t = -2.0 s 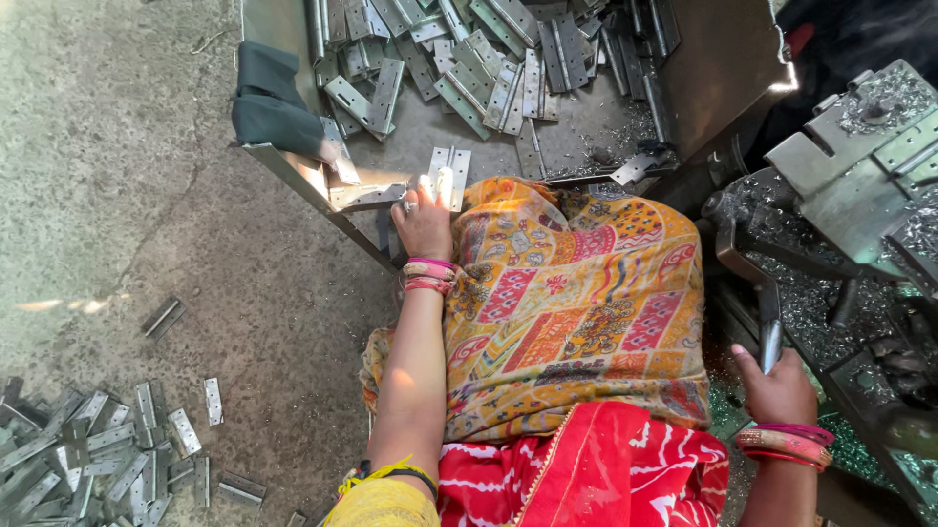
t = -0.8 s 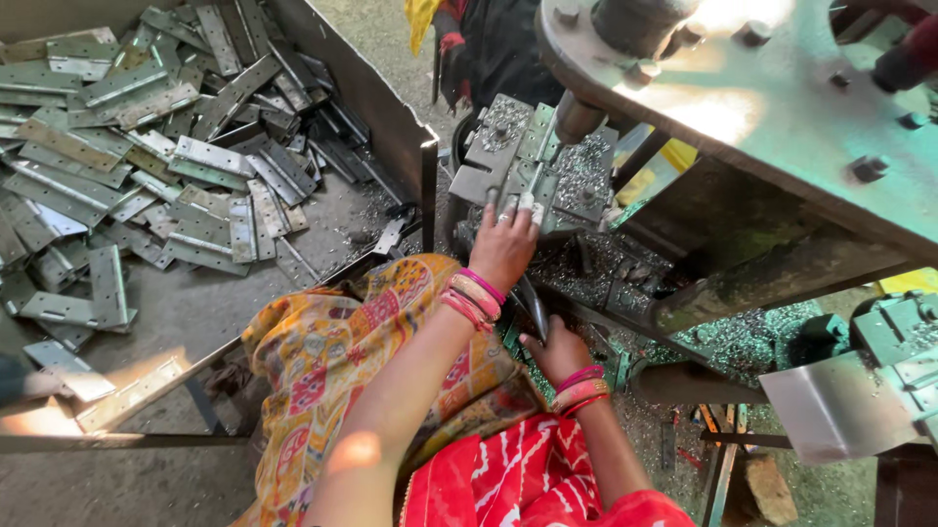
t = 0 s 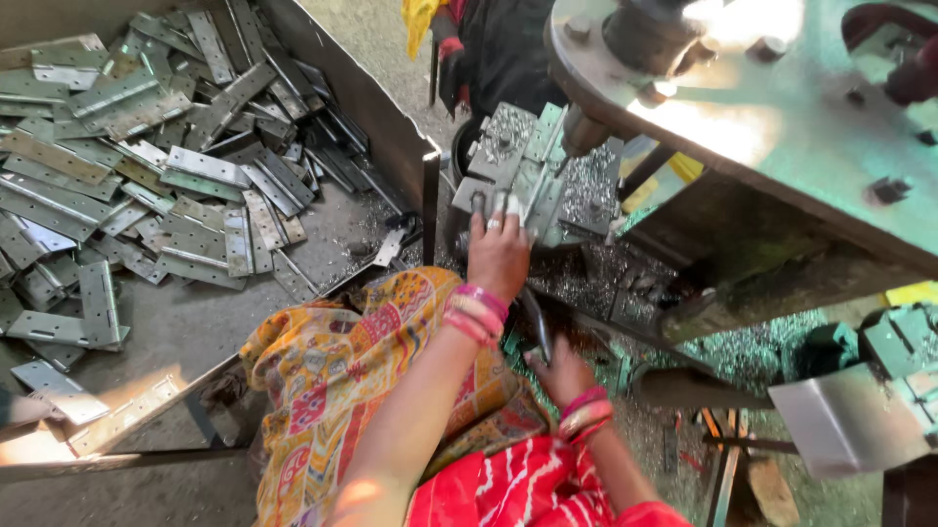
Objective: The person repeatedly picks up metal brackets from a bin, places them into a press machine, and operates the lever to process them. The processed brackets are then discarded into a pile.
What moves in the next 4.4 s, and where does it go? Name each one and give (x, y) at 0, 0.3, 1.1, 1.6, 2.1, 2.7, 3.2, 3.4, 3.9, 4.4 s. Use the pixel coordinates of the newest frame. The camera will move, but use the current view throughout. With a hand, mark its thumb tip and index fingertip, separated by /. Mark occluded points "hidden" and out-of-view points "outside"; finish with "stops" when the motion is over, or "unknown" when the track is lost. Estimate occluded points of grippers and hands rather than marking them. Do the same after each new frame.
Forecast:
bent metal press lever: (532, 310) (522, 323) (533, 317) (529, 323) (535, 307) (533, 307) (526, 323) (521, 325) (524, 329) (535, 324)
steel hinge bracket: (550, 133) (546, 113) hidden hidden hidden hidden hidden hidden hidden hidden
steel hinge bracket: (538, 195) (536, 167) (546, 159) (545, 148) (539, 234) (499, 186) (534, 200) (534, 191) (538, 175) (549, 158)
left hand: (526, 231)/(518, 220) (528, 210)/(520, 204) (534, 203)/(532, 201) (538, 187)/(531, 187) (520, 260)/(523, 238) (521, 209)/(499, 184) (524, 223)/(517, 212) (521, 235)/(516, 220) (527, 215)/(520, 205) (542, 203)/(536, 194)
right hand: (531, 351)/(556, 344) (515, 356)/(536, 344) (529, 356)/(551, 350) (521, 360)/(539, 352) (536, 337)/(562, 319) (530, 345)/(553, 329) (519, 357)/(539, 350) (512, 366)/(530, 355) (516, 361)/(540, 343) (525, 358)/(546, 350)

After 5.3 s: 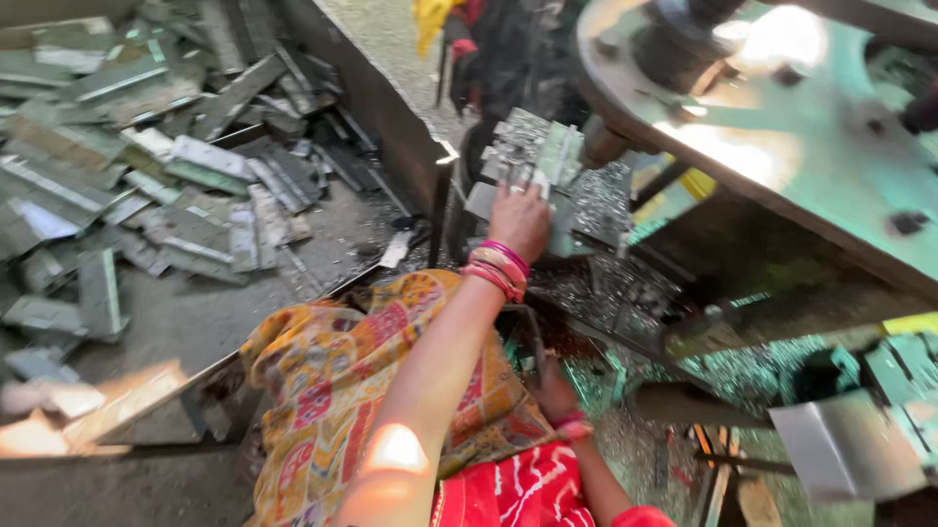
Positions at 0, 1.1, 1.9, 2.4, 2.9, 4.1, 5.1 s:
bent metal press lever: (531, 329) (559, 305) (537, 310) (540, 318) (529, 333) (528, 331) (537, 322)
steel hinge bracket: (201, 261) (164, 257) (474, 206) (549, 229) (548, 207) (559, 171) (547, 228)
left hand: (548, 214)/(543, 210) (224, 264)/(169, 268) (462, 203)/(440, 175) (541, 258)/(532, 235) (539, 247)/(530, 228) (542, 222)/(537, 212) (527, 276)/(526, 258)
right hand: (525, 369)/(545, 351) (563, 369)/(591, 350) (535, 362)/(563, 356) (533, 359)/(561, 356) (520, 371)/(541, 358) (518, 367)/(541, 349) (530, 359)/(555, 358)

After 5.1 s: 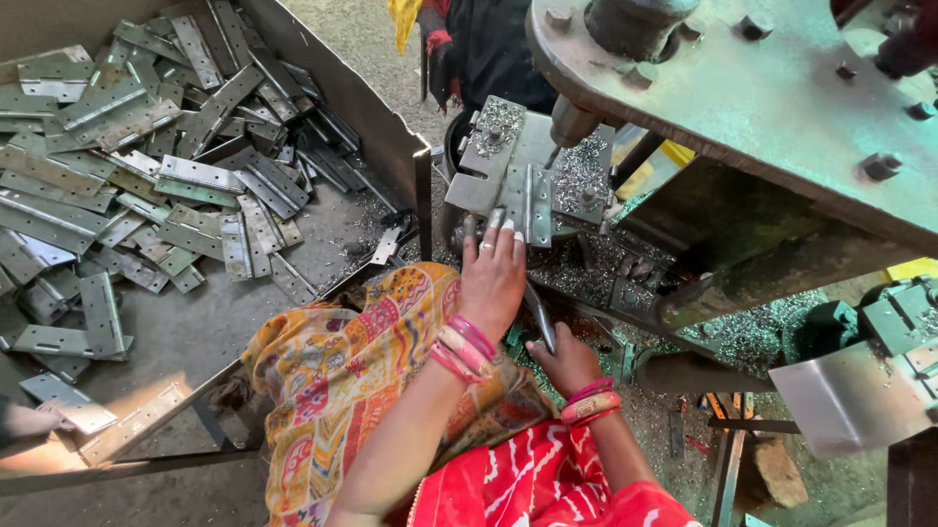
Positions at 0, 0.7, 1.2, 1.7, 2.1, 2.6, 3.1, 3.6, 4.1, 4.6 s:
bent metal press lever: (533, 303) (528, 295) (538, 299) (526, 321) (532, 313) (536, 299) (536, 303) (545, 302) (542, 282) (549, 278)
steel hinge bracket: (528, 203) (471, 185) (513, 207) (530, 188) (534, 167) (542, 145) (539, 146) (552, 129) (536, 138) (536, 138)
left hand: (516, 256)/(514, 238) (537, 193)/(534, 186) (517, 230)/(501, 211) (525, 227)/(516, 212) (526, 194)/(518, 182) (532, 200)/(525, 194) (529, 200)/(523, 194) (540, 201)/(538, 186) (241, 274)/(227, 269) (251, 263)/(230, 263)
right hand: (529, 341)/(554, 338) (524, 340)/(546, 339) (533, 345)/(564, 343) (514, 359)/(530, 348) (527, 349)/(548, 341) (535, 353)/(560, 349) (537, 351)/(558, 350) (530, 347)/(548, 340) (552, 343)/(572, 335) (563, 337)/(577, 339)

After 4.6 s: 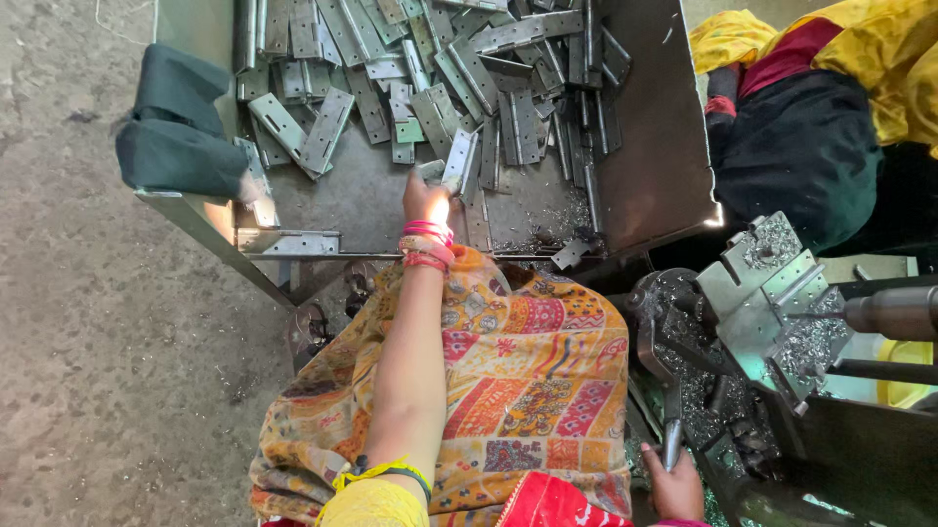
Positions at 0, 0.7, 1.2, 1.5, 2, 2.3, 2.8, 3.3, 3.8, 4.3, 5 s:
bent metal press lever: (670, 388) (653, 393) (641, 396) (617, 392) (619, 397) (629, 398) (622, 398) (620, 393) (657, 404) (654, 399) (622, 406)
steel hinge bracket: (796, 285) (796, 285) (811, 276) (826, 276) hidden hidden hidden hidden hidden hidden hidden
steel hinge bracket: (462, 162) (747, 335) (768, 327) (781, 327) (784, 311) (787, 316) (795, 298) (807, 286) (750, 367) (731, 303) (763, 334)
left hand: (454, 179)/(436, 165) (710, 330)/(713, 305) (735, 350)/(727, 334) (742, 353)/(736, 330) (750, 333)/(748, 313) (754, 340)/(746, 321) (747, 330)/(743, 319) (760, 313)/(752, 306) (713, 377)/(723, 360) (748, 350)/(752, 333) (734, 353)/(737, 331)
right hand: (645, 446)/(653, 456) (621, 432)/(634, 441) (610, 432)/(627, 441) (589, 419)/(606, 423) (594, 418)/(611, 423) (604, 433)/(623, 439) (592, 428)/(612, 430) (588, 421)/(606, 425) (629, 436)/(646, 447) (626, 434)/(641, 448) (598, 430)/(610, 434)

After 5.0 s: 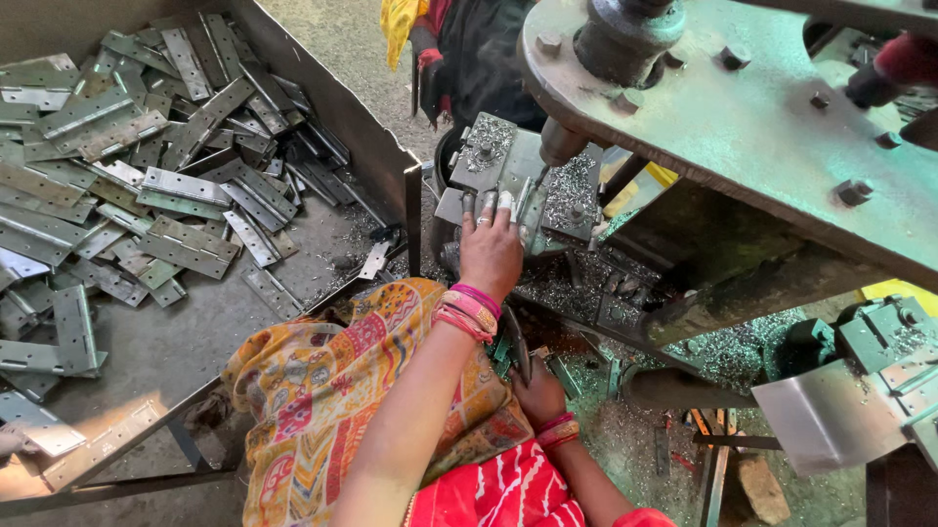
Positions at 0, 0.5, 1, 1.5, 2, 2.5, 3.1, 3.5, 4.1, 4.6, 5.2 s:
bent metal press lever: (516, 334) (516, 316) (525, 313) (525, 305) (530, 308) (520, 319) (519, 326) (517, 332) (517, 333) (524, 326) (539, 301)
steel hinge bracket: (522, 206) (519, 192) (498, 165) (509, 183) (525, 179) (523, 184) (520, 174) (524, 180) (529, 164) (532, 150) (530, 149)
left hand: (516, 236)/(509, 218) (510, 228)/(502, 216) (510, 236)/(497, 219) (485, 192)/(486, 188) (513, 214)/(510, 203) (511, 214)/(505, 207) (510, 218)/(501, 215) (513, 231)/(504, 222) (522, 214)/(513, 206) (522, 200)/(520, 198) (324, 239)/(295, 226)
right hand: (511, 367)/(526, 362) (514, 359)/(534, 355) (523, 363)/(546, 359) (521, 354)/(547, 351) (527, 350)/(552, 350) (518, 361)/(537, 349) (517, 365)/(533, 356) (506, 372)/(521, 365) (509, 367)/(525, 360) (519, 364)/(535, 355) (546, 352)/(564, 352)

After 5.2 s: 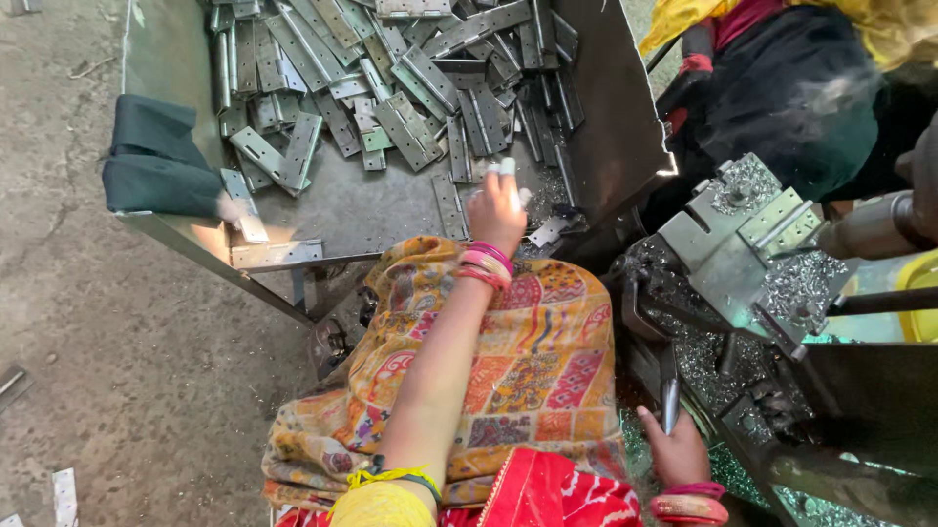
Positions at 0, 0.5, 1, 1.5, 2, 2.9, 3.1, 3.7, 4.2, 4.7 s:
bent metal press lever: (664, 363) (661, 355) (660, 361) (648, 366) (657, 370) (638, 370) (625, 371) (664, 366) (618, 376) (628, 377)
steel hinge bracket: (778, 224) (778, 224) (778, 224) (778, 224) (778, 224) (807, 207) hidden hidden hidden hidden
steel hinge bracket: (459, 149) (456, 138) (494, 118) (709, 252) (735, 290) (765, 247) (763, 261) (765, 264) (765, 248) (778, 238)
left hand: (524, 192)/(509, 166) (454, 153)/(433, 139) (475, 130)/(453, 108) (677, 248)/(679, 220) (699, 322)/(705, 294) (723, 279)/(717, 269) (725, 296)/(713, 278) (715, 317)/(709, 279) (730, 301)/(710, 278) (731, 266)/(721, 260)
right hand: (643, 412)/(655, 422) (637, 414)/(647, 420) (638, 400)/(655, 412) (621, 402)/(639, 411) (629, 401)/(656, 414) (616, 400)/(636, 405) (593, 402)/(611, 407) (636, 398)/(655, 411) (595, 403)/(614, 408) (602, 406)/(620, 414)

